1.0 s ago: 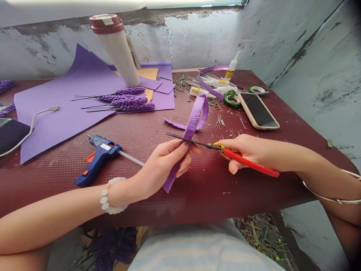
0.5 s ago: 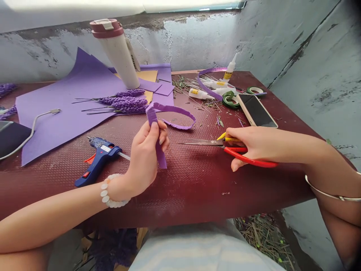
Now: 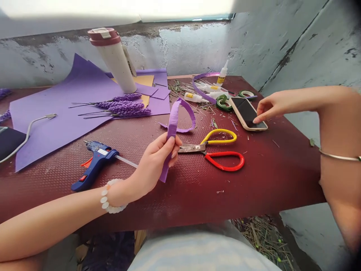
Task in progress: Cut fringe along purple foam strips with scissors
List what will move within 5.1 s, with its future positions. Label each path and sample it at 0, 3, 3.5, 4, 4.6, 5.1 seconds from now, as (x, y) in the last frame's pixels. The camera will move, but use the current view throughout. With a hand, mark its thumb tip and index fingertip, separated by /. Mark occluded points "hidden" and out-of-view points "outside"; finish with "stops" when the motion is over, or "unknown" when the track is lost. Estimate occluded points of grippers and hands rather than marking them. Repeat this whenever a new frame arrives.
fringed purple foam strip: (175, 110) (183, 110) (168, 109) (171, 110) (150, 103) (162, 110)
scissors with red and yellow handles: (206, 149) (206, 149) (207, 147) (211, 145) (216, 141) (215, 144)
left hand: (188, 136)/(180, 146) (189, 137)/(183, 149) (180, 136)/(177, 143) (184, 135)/(182, 137) (170, 121)/(162, 136) (179, 129)/(173, 144)

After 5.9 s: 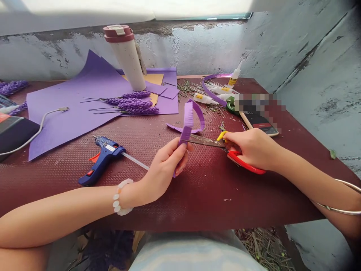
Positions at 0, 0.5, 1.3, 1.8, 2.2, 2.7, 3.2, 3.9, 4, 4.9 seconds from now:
fringed purple foam strip: (188, 113) (197, 120) (197, 116) (201, 118) (203, 119) (201, 119) (202, 121) (207, 119) (207, 119) (204, 120)
scissors with red and yellow handles: (227, 148) (223, 152) stops
left hand: (197, 141)/(191, 153) (191, 152)/(183, 162) (198, 146)/(191, 162) (205, 145)/(187, 163) (209, 146)/(185, 163) (207, 149)/(185, 163) (206, 151)/(186, 164) (213, 147)/(187, 163) (212, 146)/(187, 163) (206, 149)/(184, 166)
right hand: (226, 150)/(221, 149) (223, 156)/(215, 152) (223, 156)/(217, 153) (221, 155)/(223, 160) (223, 156)/(227, 160) (206, 180)/(216, 151) (208, 184)/(221, 154) (207, 179)/(221, 157) (207, 180)/(221, 156) (205, 172)/(220, 154)

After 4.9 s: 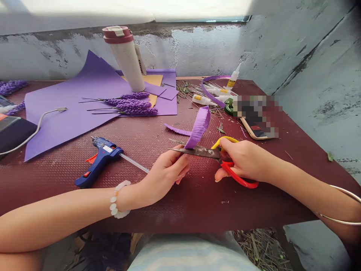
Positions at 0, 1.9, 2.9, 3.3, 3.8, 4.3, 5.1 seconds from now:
fringed purple foam strip: (201, 122) (195, 122) (188, 121) (194, 122) stops
left hand: (203, 151)/(181, 168) (201, 144)/(192, 167) (199, 141)/(185, 160) (204, 143)/(180, 166) (206, 143)/(177, 169) (207, 147)/(195, 165) (199, 146)/(196, 165)
right hand: (203, 173)/(218, 156) (212, 191)/(229, 167) (212, 198)/(222, 162) (206, 196)/(220, 160) (203, 191)/(219, 158) (208, 194)/(223, 164) (211, 175)/(231, 175)

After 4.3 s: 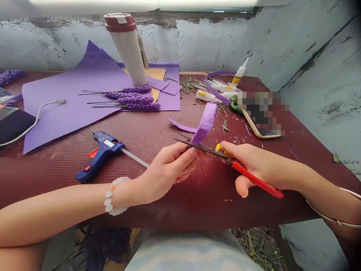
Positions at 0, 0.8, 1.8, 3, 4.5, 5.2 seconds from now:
left hand: (220, 143)/(204, 162) (211, 142)/(204, 162) (213, 143)/(203, 163) (213, 141)/(200, 161) (216, 146)/(206, 165) (213, 143)/(202, 162)
right hand: (215, 193)/(230, 162) (218, 173)/(238, 173) (226, 184)/(237, 168) (227, 194)/(236, 166) (224, 181)/(241, 173) (227, 190)/(241, 167)

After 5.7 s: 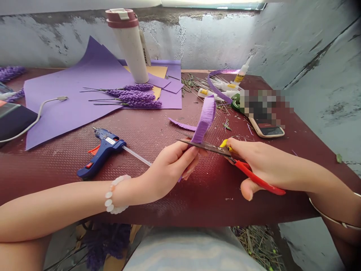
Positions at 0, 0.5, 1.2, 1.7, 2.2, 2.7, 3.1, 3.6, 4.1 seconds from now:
left hand: (219, 142)/(194, 163) (218, 139)/(189, 163) (217, 142)/(205, 159) (216, 143)/(200, 160) (208, 146)/(187, 169) (207, 145)/(196, 165) (216, 143)/(203, 161) (218, 144)/(204, 162) (215, 140)/(201, 157)
right hand: (223, 195)/(235, 162) (212, 182)/(232, 157) (226, 180)/(243, 170) (227, 186)/(237, 167) (218, 194)/(224, 159) (210, 175)/(233, 162) (222, 176)/(241, 169) (228, 179)/(247, 169) (224, 185)/(229, 165)

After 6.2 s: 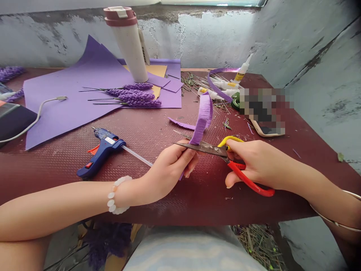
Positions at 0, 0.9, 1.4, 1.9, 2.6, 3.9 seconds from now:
scissors with red and yellow handles: (227, 154) (234, 158) (236, 159) (227, 153) (230, 157) (234, 158)
left hand: (202, 144)/(188, 166) (216, 143)/(199, 162) (210, 137)/(195, 156) (220, 142)/(186, 165) (219, 140)/(190, 164) (211, 140)/(192, 160)
right hand: (210, 176)/(234, 160) (225, 180)/(243, 173) (232, 193)/(232, 169) (213, 198)/(233, 158) (216, 185)/(234, 167) (230, 191)/(228, 168)

